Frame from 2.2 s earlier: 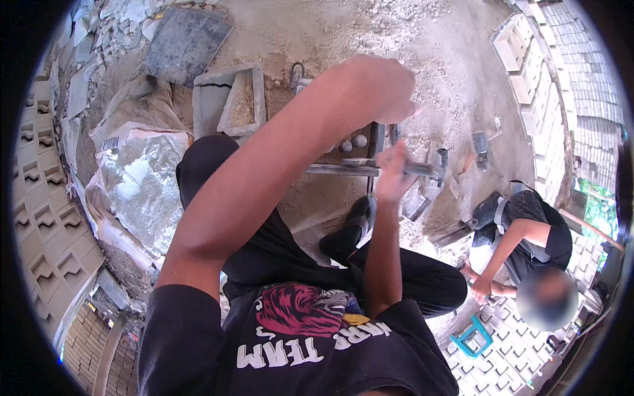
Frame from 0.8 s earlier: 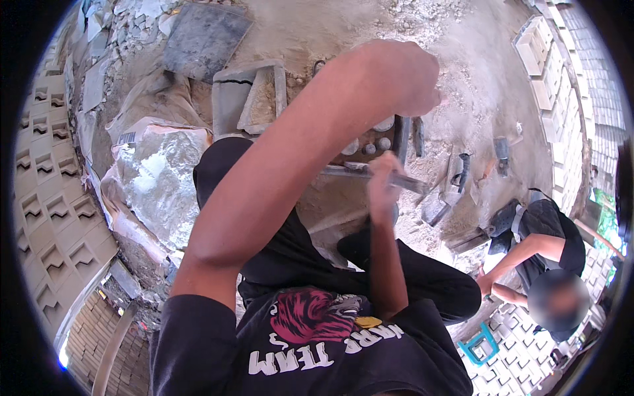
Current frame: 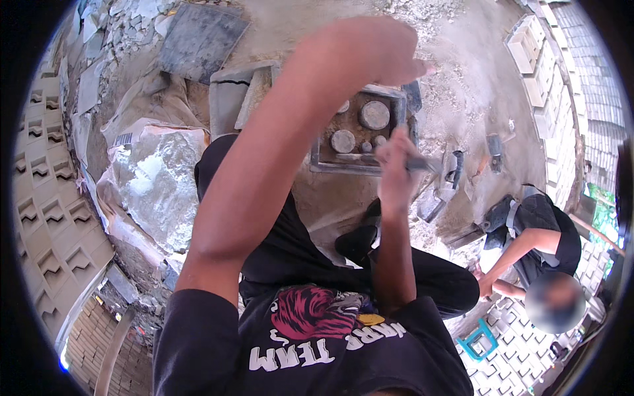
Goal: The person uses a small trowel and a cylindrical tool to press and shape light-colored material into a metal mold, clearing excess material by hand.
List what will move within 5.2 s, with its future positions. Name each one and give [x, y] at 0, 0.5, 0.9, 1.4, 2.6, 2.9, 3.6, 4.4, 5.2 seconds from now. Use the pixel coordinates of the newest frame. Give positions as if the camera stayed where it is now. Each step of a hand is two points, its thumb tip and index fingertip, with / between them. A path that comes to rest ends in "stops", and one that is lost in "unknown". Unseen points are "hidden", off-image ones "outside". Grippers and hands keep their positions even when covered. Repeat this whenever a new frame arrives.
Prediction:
metal tamping rod: [398, 161] [396, 159] [358, 161] [397, 170] [361, 173] [354, 178] [362, 163] [378, 170] [370, 157]
left hand: [428, 69]/[399, 41] [430, 71]/[399, 44] [433, 80]/[402, 52] [439, 80]/[408, 52] [442, 107]/[415, 88] [436, 95]/[407, 76] [435, 91]/[404, 72] [437, 96]/[407, 72] [427, 90]/[400, 64]
right hand: [403, 133]/[388, 151] [398, 134]/[381, 150] [356, 140]/[351, 159] [405, 143]/[392, 160] [355, 145]/[346, 158] [349, 151]/[344, 165] [361, 134]/[352, 153] [382, 142]/[366, 163] [365, 140]/[358, 157]

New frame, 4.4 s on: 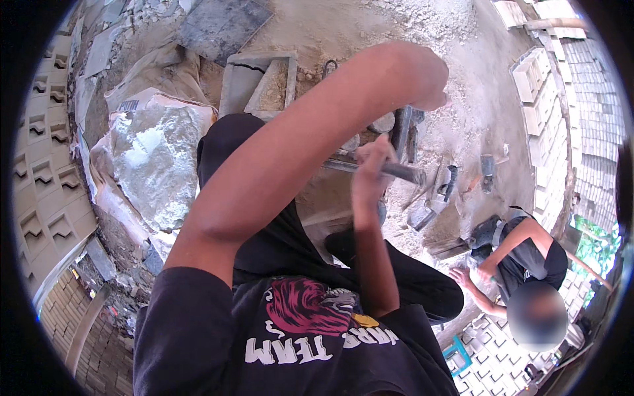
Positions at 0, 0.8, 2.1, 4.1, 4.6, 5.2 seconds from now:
metal tamping rod: [381, 166] [373, 155] [375, 91] [375, 106] [352, 112] [357, 110]
left hand: [446, 103]/[420, 79] [437, 97]/[415, 71] [358, 36]/[327, 2] [317, 104]/[305, 79] [307, 132]/[300, 108] [301, 117]/[289, 95]
right hand: [388, 141]/[370, 159] [371, 138]/[361, 154] [377, 61]/[373, 86] [371, 67]/[365, 77] [354, 88]/[348, 102] [358, 85]/[348, 94]

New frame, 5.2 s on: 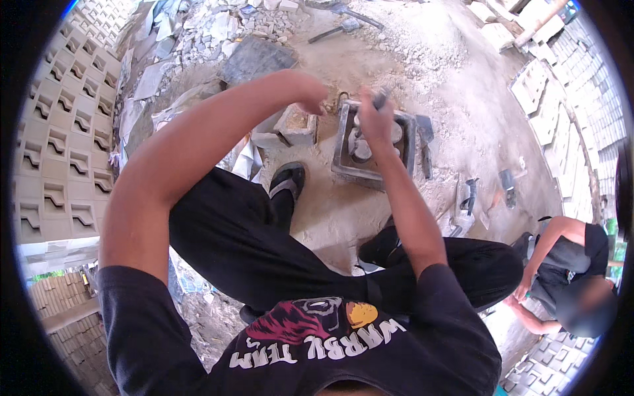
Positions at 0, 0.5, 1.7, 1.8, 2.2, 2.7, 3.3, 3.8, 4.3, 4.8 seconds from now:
metal tamping rod: [369, 114] [373, 98] [368, 106] [363, 106] [368, 120] [362, 138] [358, 100] [360, 97] [353, 106] [352, 103]
left hand: [322, 119]/[313, 106] [320, 125]/[316, 114] [328, 121]/[324, 111] [313, 125]/[308, 115] [336, 115]/[327, 106] [341, 112]/[327, 101] [307, 109]/[300, 99] [308, 111]/[305, 98] [365, 106]/[360, 110] [369, 82]/[362, 96]
right hand: [365, 90]/[359, 102] [370, 65]/[371, 80] [362, 86]/[362, 99] [358, 89]/[358, 100] [365, 97]/[362, 111] [358, 116]/[357, 133] [348, 75]/[351, 94] [348, 73]/[356, 88] [376, 97]/[376, 84] [425, 85]/[431, 78]

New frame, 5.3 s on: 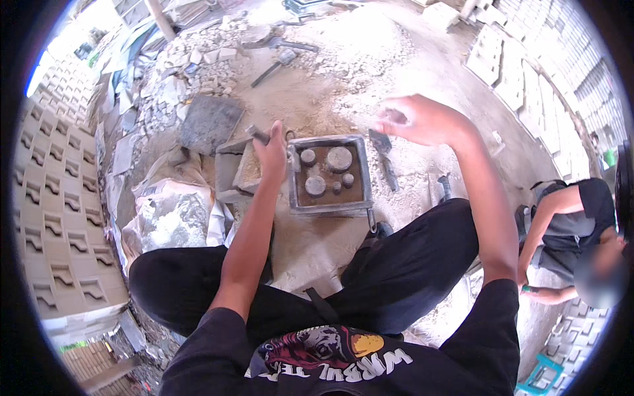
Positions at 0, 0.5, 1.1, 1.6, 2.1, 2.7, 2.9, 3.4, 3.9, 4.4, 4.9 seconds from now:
metal tamping rod: [269, 145] [278, 125] [286, 149] [273, 166] [284, 179] [291, 169] [290, 159] [306, 177] [316, 173] [347, 169] [365, 166]
left hand: [279, 118]/[281, 131] [282, 94]/[284, 116] [292, 120]/[292, 145] [277, 137]/[282, 159] [291, 157]/[296, 175] [301, 125]/[304, 134] [277, 91]/[286, 95] [259, 177]/[251, 169] [278, 174]/[273, 163] [285, 169]/[275, 162] [283, 170]/[276, 160]
right hand: [379, 128]/[383, 118] [389, 112]/[393, 105] [402, 128]/[403, 119] [417, 139]/[420, 131] [415, 135]/[416, 126] [317, 178]/[323, 151] [269, 151]/[282, 151] [286, 171]/[299, 180] [299, 183]/[305, 176] [337, 160]/[338, 167] [358, 143]/[355, 154]

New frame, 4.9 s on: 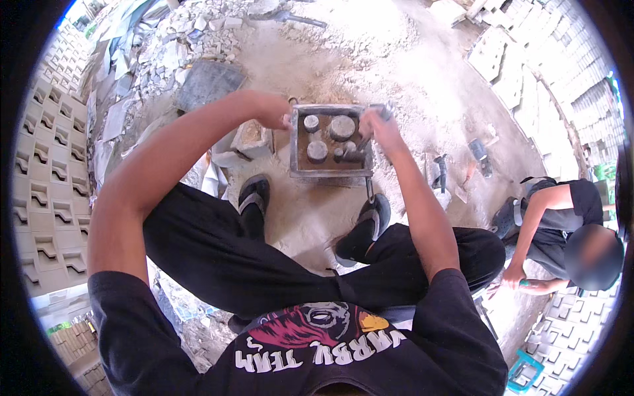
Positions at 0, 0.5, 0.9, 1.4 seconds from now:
metal tamping rod: [369, 136] [356, 125] [338, 120] [336, 116]
left hand: [289, 132]/[281, 123] [287, 136]/[280, 126] [285, 145]/[280, 133] [283, 151]/[277, 137]
right hand: [364, 113]/[359, 123] [353, 94]/[352, 115] [332, 89]/[333, 105] [329, 85]/[332, 98]

